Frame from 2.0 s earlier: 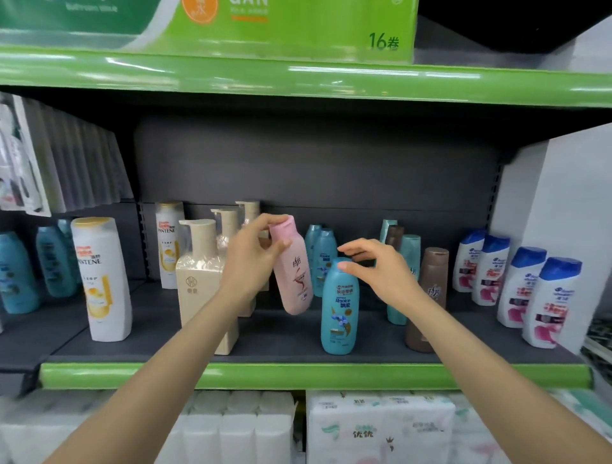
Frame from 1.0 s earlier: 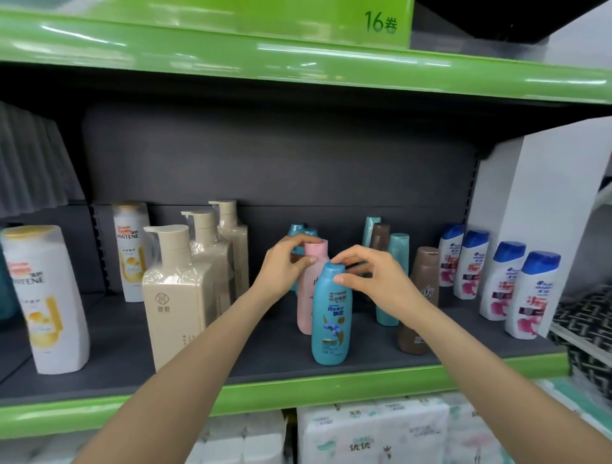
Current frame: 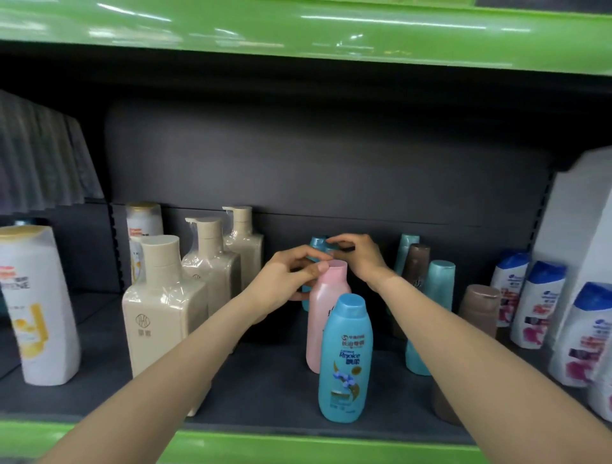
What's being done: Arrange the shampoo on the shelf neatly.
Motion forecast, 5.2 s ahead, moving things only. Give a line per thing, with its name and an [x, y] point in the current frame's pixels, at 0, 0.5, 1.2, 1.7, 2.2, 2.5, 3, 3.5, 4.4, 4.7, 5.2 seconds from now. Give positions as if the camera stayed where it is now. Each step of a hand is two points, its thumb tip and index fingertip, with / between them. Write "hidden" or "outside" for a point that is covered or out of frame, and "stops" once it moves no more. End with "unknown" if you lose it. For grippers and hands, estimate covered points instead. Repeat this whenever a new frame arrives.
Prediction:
blue shampoo bottle: [328, 253] [351, 255] [470, 373] outside outside outside outside outside [387, 291] [359, 282] [345, 285]
left hand: [325, 263]/[330, 261] [326, 264]/[333, 259] [443, 338]/[440, 290] outside outside outside outside outside [322, 255]/[332, 252] [322, 258]/[331, 264] [323, 259]/[332, 263]
right hand: [330, 254]/[327, 242] [350, 226]/[348, 213] [487, 280]/[480, 253] outside outside outside outside outside/[603, 458] [382, 263]/[385, 234] [361, 266]/[360, 243] [349, 257]/[347, 248]

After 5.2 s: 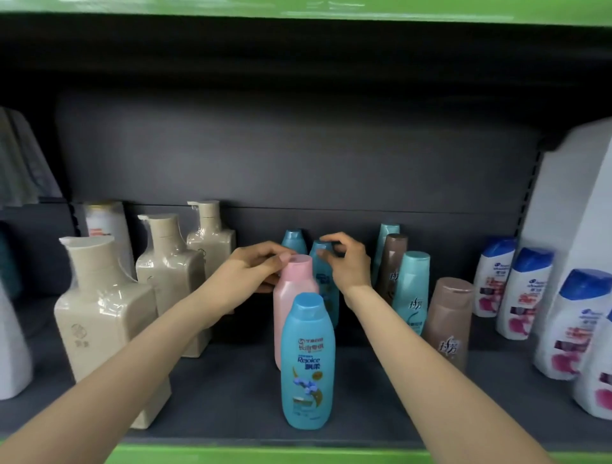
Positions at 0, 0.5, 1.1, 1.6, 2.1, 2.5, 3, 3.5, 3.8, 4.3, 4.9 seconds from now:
blue shampoo bottle: [324, 279] [311, 265] stops
blue shampoo bottle: [294, 249] [294, 249] [291, 252] [288, 255] [269, 218] [239, 176] [219, 223] [193, 239] [206, 248] [224, 239] [257, 205]
left hand: [286, 255]/[297, 259] [276, 237]/[288, 243] [291, 232]/[292, 229] [291, 253]/[288, 238] [271, 203]/[256, 188] [206, 149]/[166, 138] [151, 233]/[137, 180] [98, 216]/[131, 228] [97, 207]/[135, 233] [149, 223]/[166, 223] [226, 194]/[192, 167]
right hand: [321, 251]/[320, 240] [308, 249]/[306, 238] [306, 235]/[308, 240] [307, 235]/[307, 240] [303, 223]/[305, 218] [280, 199]/[298, 175] [287, 207]/[293, 198] [257, 236]/[273, 226] [269, 199]/[290, 245] [288, 215]/[290, 226] [309, 218]/[321, 201]

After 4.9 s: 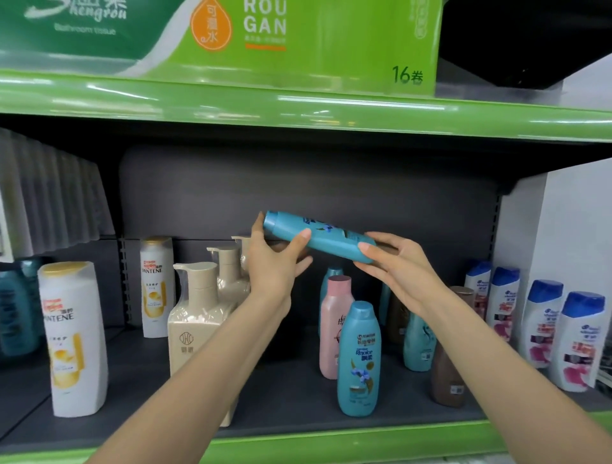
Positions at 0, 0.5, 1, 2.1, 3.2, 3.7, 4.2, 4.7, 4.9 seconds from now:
blue shampoo bottle: [319, 237] [314, 218] [322, 246] [338, 283] [333, 280] [335, 279] [329, 278] stops
left hand: [305, 230]/[270, 211] [307, 211]/[293, 176] [315, 239]/[320, 207] [321, 268]/[326, 264] [317, 272]/[321, 265] [320, 267]/[319, 263] [300, 254]/[310, 253] [239, 286]/[245, 278] [180, 315]/[184, 297]
right hand: [360, 246]/[362, 234] [339, 249]/[339, 232] [325, 225]/[317, 209] [336, 267]/[335, 262] [335, 261]/[331, 259] [336, 260]/[333, 257] [333, 238]/[330, 238] [269, 282]/[259, 275] [231, 311]/[230, 282]

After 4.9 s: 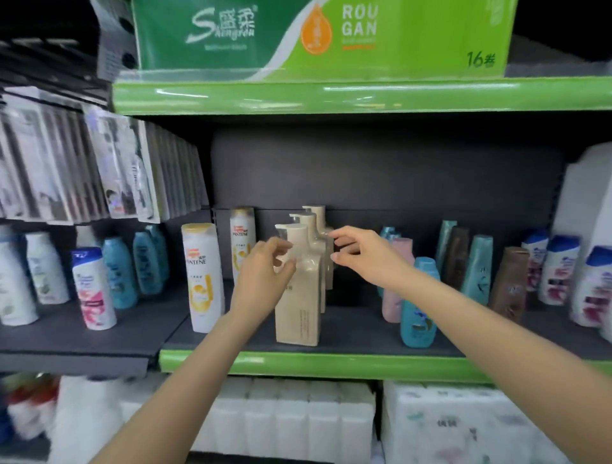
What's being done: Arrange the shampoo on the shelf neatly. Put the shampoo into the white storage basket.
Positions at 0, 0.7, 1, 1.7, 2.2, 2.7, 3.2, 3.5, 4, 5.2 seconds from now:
beige pump bottle: [298, 289] [297, 288] [298, 287] [299, 266] [302, 269] [300, 275] [338, 321] [459, 387] outside outside
left hand: [292, 258]/[293, 246] [291, 282]/[283, 251] [288, 303]/[285, 250] [292, 277]/[278, 232] [295, 290]/[285, 240] [298, 307]/[289, 246] [327, 332]/[333, 273] [457, 372]/[453, 314] outside outside
right hand: [329, 256]/[324, 236] [295, 243]/[298, 216] [296, 260]/[296, 222] [301, 272]/[317, 231] [301, 255]/[321, 235] [312, 253]/[309, 241] [357, 299]/[369, 275] [481, 363]/[496, 335] outside outside

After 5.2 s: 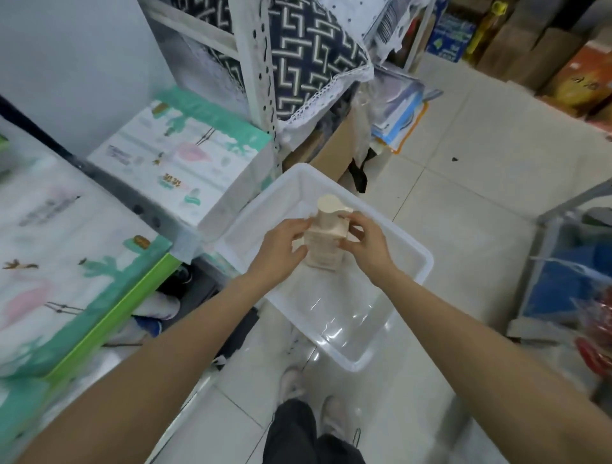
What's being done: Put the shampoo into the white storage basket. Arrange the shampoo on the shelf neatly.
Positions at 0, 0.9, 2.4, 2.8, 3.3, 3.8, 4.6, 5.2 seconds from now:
beige pump bottle: [327, 236] [331, 259] hidden hidden hidden hidden hidden hidden
left hand: [304, 247]/[309, 220] [274, 251]/[266, 235] unknown
right hand: [334, 247]/[334, 220] [344, 262]/[341, 252] unknown

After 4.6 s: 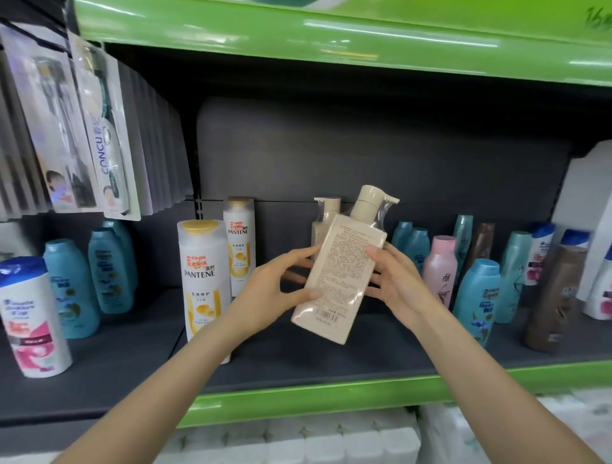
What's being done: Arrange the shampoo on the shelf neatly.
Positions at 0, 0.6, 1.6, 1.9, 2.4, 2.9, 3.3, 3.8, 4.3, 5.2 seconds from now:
beige pump bottle: [342, 270] [340, 263] [331, 265] [340, 262] [353, 270] stops
beige pump bottle: [324, 223] [324, 223] [324, 223] [324, 223] [324, 223] [324, 223] [326, 234] [319, 235] [319, 240] hidden
left hand: [319, 293]/[321, 243] [354, 298]/[327, 221] [332, 270]/[313, 227] [334, 265]/[321, 233] [348, 272]/[331, 245] [319, 200]/[318, 186] [330, 229]/[321, 195] [312, 226]/[299, 199] [301, 235]/[292, 199] [151, 315]/[110, 282]
right hand: [362, 248]/[355, 240] [350, 237]/[354, 232] [350, 246]/[349, 218] [355, 254]/[357, 224] [363, 261]/[365, 233] [347, 206]/[342, 194] [350, 212]/[345, 206] [348, 211]/[344, 206] [337, 214]/[332, 202] [278, 408]/[300, 300]

